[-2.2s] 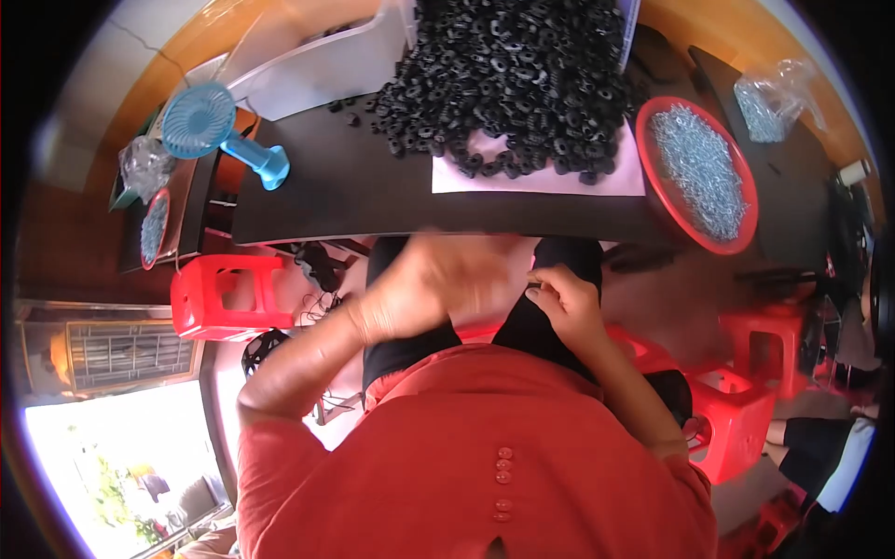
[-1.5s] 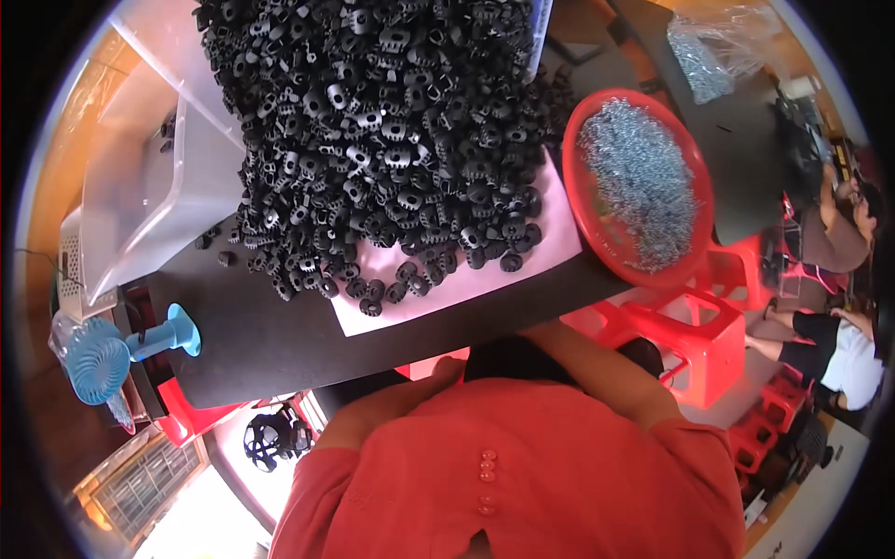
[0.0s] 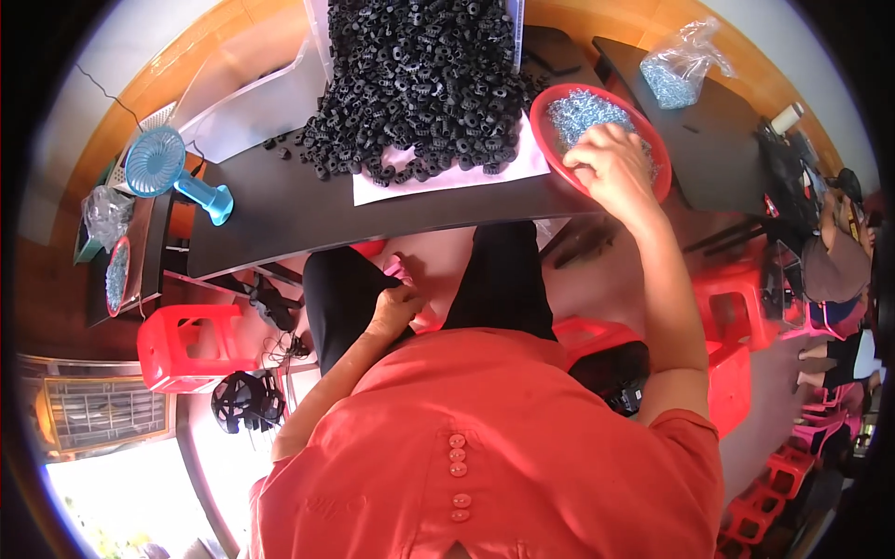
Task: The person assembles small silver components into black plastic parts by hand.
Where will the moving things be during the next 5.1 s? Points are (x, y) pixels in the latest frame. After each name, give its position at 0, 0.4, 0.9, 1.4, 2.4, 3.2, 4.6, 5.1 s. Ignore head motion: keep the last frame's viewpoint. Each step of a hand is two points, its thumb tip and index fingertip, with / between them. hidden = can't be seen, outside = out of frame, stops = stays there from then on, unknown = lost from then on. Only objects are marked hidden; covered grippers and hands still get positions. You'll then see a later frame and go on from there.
left hand: (421, 302)/(421, 302) (426, 307)/(426, 305) (430, 305)/(432, 303) (422, 302)/(425, 302) (460, 303)/(463, 304) (590, 141)/(587, 152) (568, 150)/(566, 156) (570, 146)/(568, 145)
right hand: (582, 166)/(576, 166) (582, 159)/(572, 153) (577, 158)/(566, 151) (566, 156)/(563, 153) (597, 142)/(598, 136) (600, 142)/(599, 136) (573, 131)/(572, 125) (583, 133)/(576, 121)

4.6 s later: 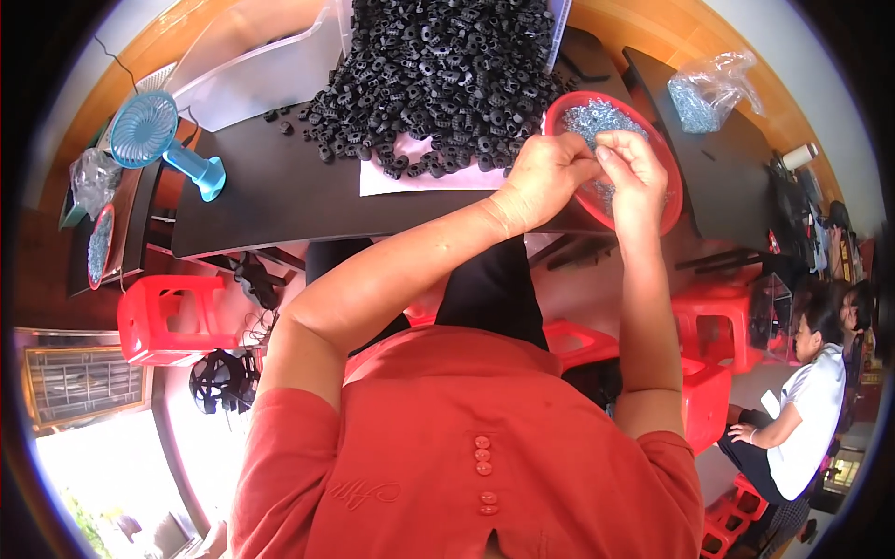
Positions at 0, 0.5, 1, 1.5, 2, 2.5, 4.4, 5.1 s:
small silver spring: (596, 152) (602, 147) (602, 156) (597, 165) (490, 184) (484, 189) (435, 185) (443, 200)
left hand: (595, 166)/(590, 170) (596, 161)/(593, 160) (592, 158)/(596, 160) (596, 177)/(587, 171) (394, 182)/(394, 178) (411, 173)/(409, 167) (430, 209)/(421, 197) (425, 214)/(421, 204)
right hand: (602, 146)/(601, 140) (610, 149)/(605, 136) (621, 153)/(628, 133) (605, 165)/(611, 143) (498, 179)/(499, 159) (490, 183)/(490, 165) (451, 188)/(453, 173) (458, 195)/(454, 179)

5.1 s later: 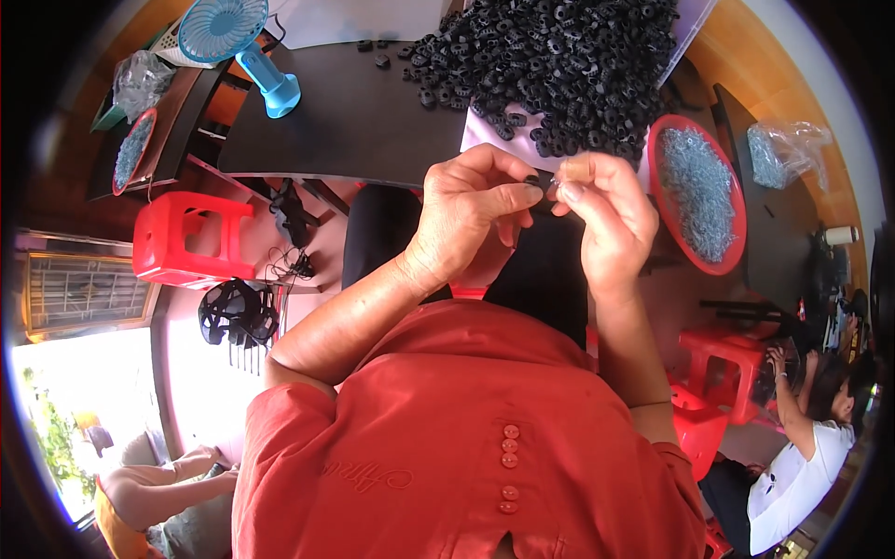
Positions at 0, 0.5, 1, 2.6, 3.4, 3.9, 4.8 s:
clear plastic bag of silver springs: (782, 154) (782, 154) (782, 154) (782, 154) (778, 158) (773, 152) (711, 90)
small black plastic part: (534, 183) (529, 206) (504, 180) (430, 129) (414, 118) hidden hidden
small silver spring: (554, 182) (534, 198) hidden hidden hidden hidden hidden
left hand: (532, 190)/(528, 179) (532, 215)/(530, 203) (499, 179)/(499, 172) (433, 131)/(435, 122) (413, 122)/(407, 109) (480, 157)/(484, 142) (641, 211)/(628, 131)
right hand: (571, 182)/(570, 164) (541, 192)/(534, 179) (584, 174)/(589, 163) (716, 147)/(721, 143) (830, 146)/(832, 150) unknown

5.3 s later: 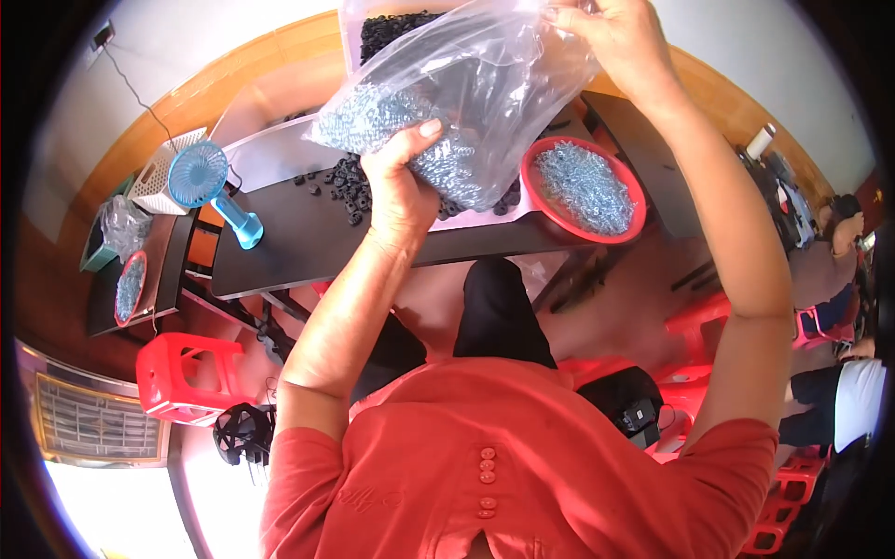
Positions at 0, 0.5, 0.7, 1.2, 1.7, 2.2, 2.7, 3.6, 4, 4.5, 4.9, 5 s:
clear plastic bag of silver springs: (454, 109) (507, 110) (519, 120) (508, 100) (493, 130) (483, 106) (521, 109) (556, 122) (566, 118) (571, 114) (576, 114) (567, 110)
left hand: (432, 131)/(429, 102) (453, 109)/(451, 94) (458, 113)/(464, 105) (460, 137)/(462, 116) (411, 133)/(509, 132) (425, 104)/(428, 99) (461, 81)/(460, 75) (501, 66)/(501, 64) (520, 59)/(516, 60) (541, 44)/(541, 43) (538, 37)/(542, 41) (533, 39)/(534, 49)
right hand: (553, 13)/outside (614, 54)/(622, 74) (616, 72)/(619, 80) outside outside (632, 96)/(615, 76) (585, 126)/(576, 124) (601, 128)/(582, 117) (619, 116)/(594, 110) (628, 111)/(604, 105) (609, 119)/(589, 116) (618, 114)/(604, 108)

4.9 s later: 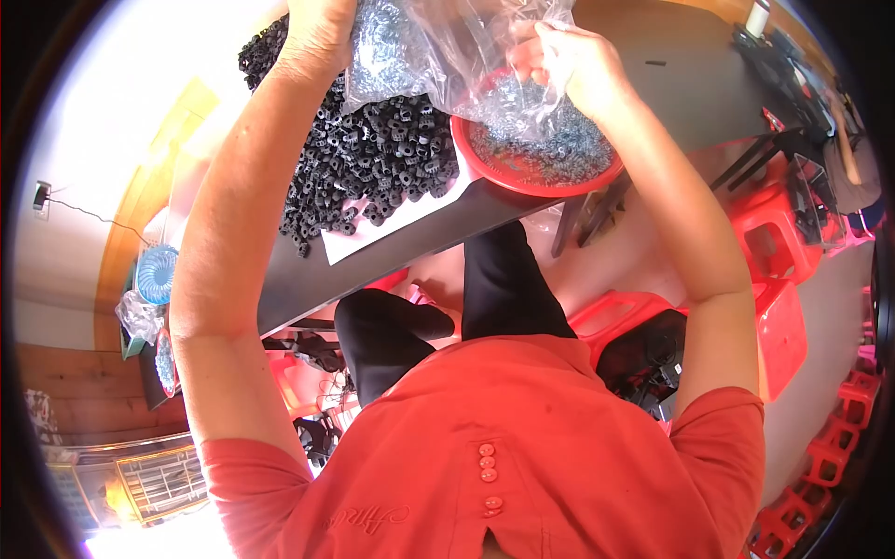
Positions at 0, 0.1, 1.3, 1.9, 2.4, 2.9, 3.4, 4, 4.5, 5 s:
clear plastic bag of silver springs: (445, 53) (446, 50) (437, 64) (428, 66) (407, 69) (406, 76) (396, 81) (378, 94) (389, 42) outside
left hand: outside outside (362, 15)/outside (355, 18)/outside (337, 44)/(327, 33) (339, 47)/(328, 32) (326, 60)/(314, 48) (324, 87)/(316, 82) (356, 145)/(375, 126) (405, 340)/(400, 314)
right hand: (541, 28)/(518, 33) (552, 18)/(534, 16) (540, 26)/(525, 25) (536, 27)/(522, 30) (521, 0)/(507, 9) (513, 20)/(502, 31) (505, 3)/(489, 14) outside unknown

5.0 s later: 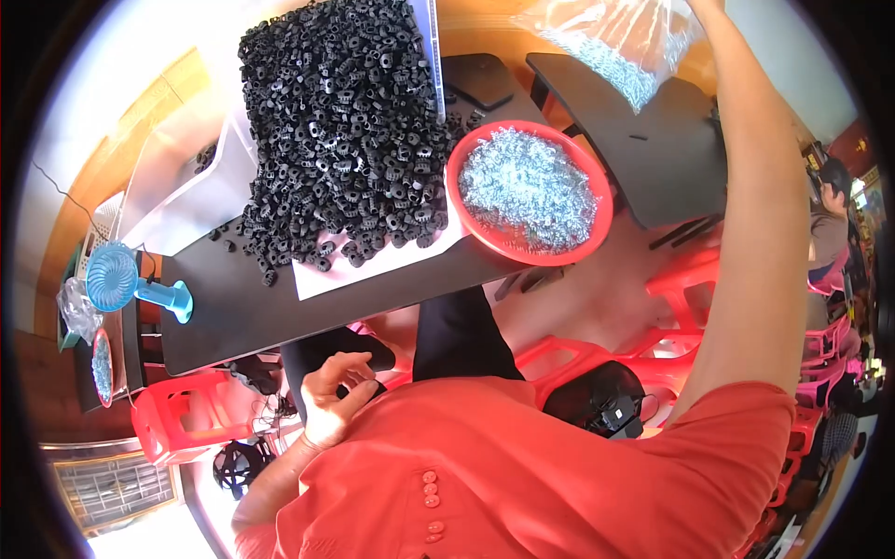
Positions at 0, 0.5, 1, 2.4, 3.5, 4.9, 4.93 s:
clear plastic bag of silver springs: (620, 45) (627, 89) stops
red bowl of silver springs: (529, 191) (529, 191) (534, 211) (540, 219) stops
small silver spring: hidden hidden hidden hidden (689, 147) (679, 203) (678, 203)
left hand: (372, 384)/(369, 358) (379, 361)/(382, 345) (470, 353)/(480, 317) (492, 302)/(513, 307) (466, 332)/(477, 336) (519, 292)/(541, 326) (524, 307)/(541, 334)
right hand: outside (569, 102)/(570, 106) (594, 174)/(584, 167) (706, 158)/(703, 154) (694, 146)/(696, 147) (682, 205)/(684, 206) (682, 206)/(683, 206)

